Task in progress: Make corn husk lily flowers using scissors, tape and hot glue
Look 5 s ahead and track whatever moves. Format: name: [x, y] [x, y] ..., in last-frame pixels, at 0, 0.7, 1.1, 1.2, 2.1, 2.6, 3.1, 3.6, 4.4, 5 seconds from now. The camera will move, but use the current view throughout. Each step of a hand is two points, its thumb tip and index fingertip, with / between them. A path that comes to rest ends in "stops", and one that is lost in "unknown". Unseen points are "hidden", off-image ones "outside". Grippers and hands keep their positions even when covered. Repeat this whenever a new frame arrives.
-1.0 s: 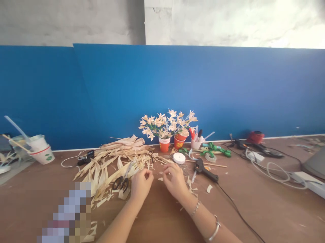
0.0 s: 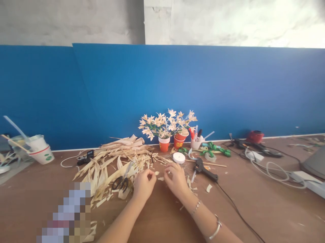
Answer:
small corn husk petal: [156, 173] [150, 175] [152, 173] [153, 173] [159, 176] [158, 174] [159, 176] [159, 176] [161, 180] [161, 180]
left hand: [153, 174]/[155, 178] [145, 175]/[150, 174] [148, 174]/[150, 175] [150, 172]/[152, 175] [155, 177]/[156, 181] [155, 175]/[155, 180] [156, 176]/[158, 179] [155, 177]/[157, 181] [153, 176]/[160, 173] [137, 167]/[143, 161]
right hand: [167, 172]/[164, 173] [166, 177]/[164, 180] [167, 175]/[163, 176] [165, 175]/[161, 174] [162, 176]/[161, 179] [167, 172]/[164, 173] [163, 176]/[161, 177] [163, 177]/[162, 178] [167, 174]/[164, 174] [186, 159]/[182, 157]

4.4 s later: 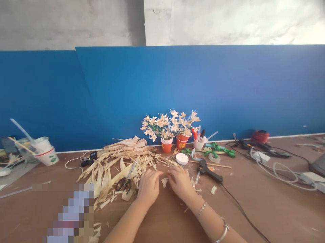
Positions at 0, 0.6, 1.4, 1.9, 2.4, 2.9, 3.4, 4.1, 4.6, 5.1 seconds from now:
left hand: [156, 177]/[163, 174] [140, 168]/[146, 162] [139, 169]/[144, 164] [137, 173]/[136, 161] [131, 169]/[132, 160] [136, 168]/[138, 160] [137, 169]/[140, 161] [136, 170]/[135, 164] [138, 173]/[138, 163] [126, 167]/[129, 160]
right hand: [171, 175]/[167, 176] [189, 161]/[185, 158] [181, 175]/[173, 172] [185, 169]/[179, 161] [184, 170]/[178, 167] [185, 173]/[177, 169] [182, 173]/[175, 166] [183, 170]/[177, 164] [179, 170]/[172, 166] [147, 168]/[143, 169]

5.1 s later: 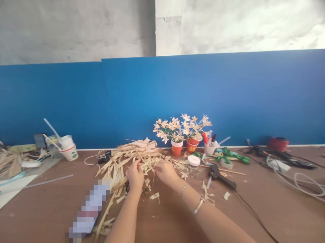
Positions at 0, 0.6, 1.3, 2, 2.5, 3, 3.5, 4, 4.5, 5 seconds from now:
wide pale green corn husk: [146, 167] [144, 160] [166, 172] [167, 178] [168, 179] [188, 161] [147, 163] stops
thin corn husk strip: hidden hidden hidden hidden hidden [136, 169] [141, 165] [168, 174] [169, 175] [171, 173]
left hand: [138, 167]/[141, 160] [134, 165]/[136, 159] [163, 173]/[166, 169] [165, 174]/[165, 175] [165, 178]/[166, 179] [129, 161]/[128, 162] [145, 161]/[144, 161] [168, 175]/[170, 176] [166, 177]/[168, 178] [169, 176]/[169, 178]
right hand: [158, 170]/[153, 170] [150, 163]/[150, 165] [170, 172]/[168, 172] [168, 176]/[165, 173] [167, 176]/[167, 176] [190, 160]/[190, 158] [159, 166]/[158, 161] [171, 174]/[169, 177] [169, 176]/[169, 180] [175, 169]/[176, 173]

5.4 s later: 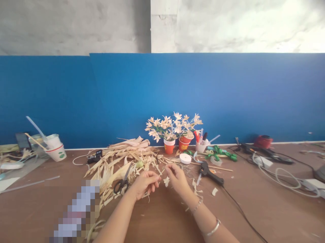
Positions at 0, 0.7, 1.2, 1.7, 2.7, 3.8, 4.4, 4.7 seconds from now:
thin corn husk strip: [162, 172] [159, 171] [160, 174] [160, 175] [157, 167] [160, 173] [157, 171] [160, 174]
left hand: [161, 177]/[160, 181] [160, 173]/[158, 175] [162, 178]/[160, 181] [163, 179]/[161, 184] [154, 169]/[151, 173] [158, 174]/[158, 177] [154, 172]/[151, 174] [161, 177]/[158, 181]
right hand: [167, 168]/[166, 171] [163, 171]/[162, 174] [161, 174]/[162, 178] [160, 175]/[161, 179] [168, 170]/[167, 173] [165, 175]/[163, 178] [166, 173]/[161, 163] [162, 174]/[159, 175]

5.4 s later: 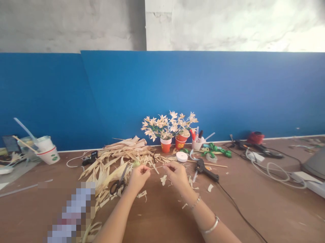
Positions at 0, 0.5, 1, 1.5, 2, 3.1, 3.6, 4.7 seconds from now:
thin corn husk strip: [157, 167] [155, 160] [155, 169] [152, 163] [150, 168] [158, 169] [158, 173] [159, 174]
left hand: [150, 171]/[151, 173] [140, 163]/[139, 168] [152, 165]/[152, 167] [135, 162]/[133, 161] [142, 164]/[142, 162] [156, 173]/[160, 166] [157, 173]/[158, 173] [160, 176]/[157, 176]
right hand: [165, 166]/[163, 169] [170, 160]/[169, 161] [160, 172]/[156, 173] [166, 163]/[167, 168] [154, 170]/[152, 177] [158, 173]/[161, 176] [159, 175]/[160, 177] [159, 172]/[160, 177]

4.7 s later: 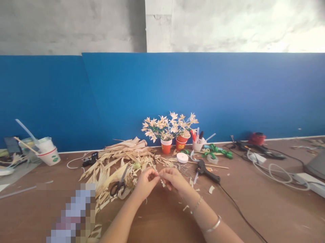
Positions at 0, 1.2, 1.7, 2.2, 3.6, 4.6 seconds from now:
thin corn husk strip: [159, 175] [153, 169] [153, 166] [153, 164] [156, 170] [158, 170]
left hand: [160, 177]/[158, 178] [137, 160]/[135, 170] [133, 159]/[132, 170] [135, 163]/[131, 168] [153, 167]/[153, 169] [159, 170]/[160, 166]
right hand: [159, 174]/[161, 179] [162, 169]/[165, 171] [167, 164]/[168, 167] [165, 165]/[167, 168] [160, 169]/[163, 173] [159, 172]/[160, 178]

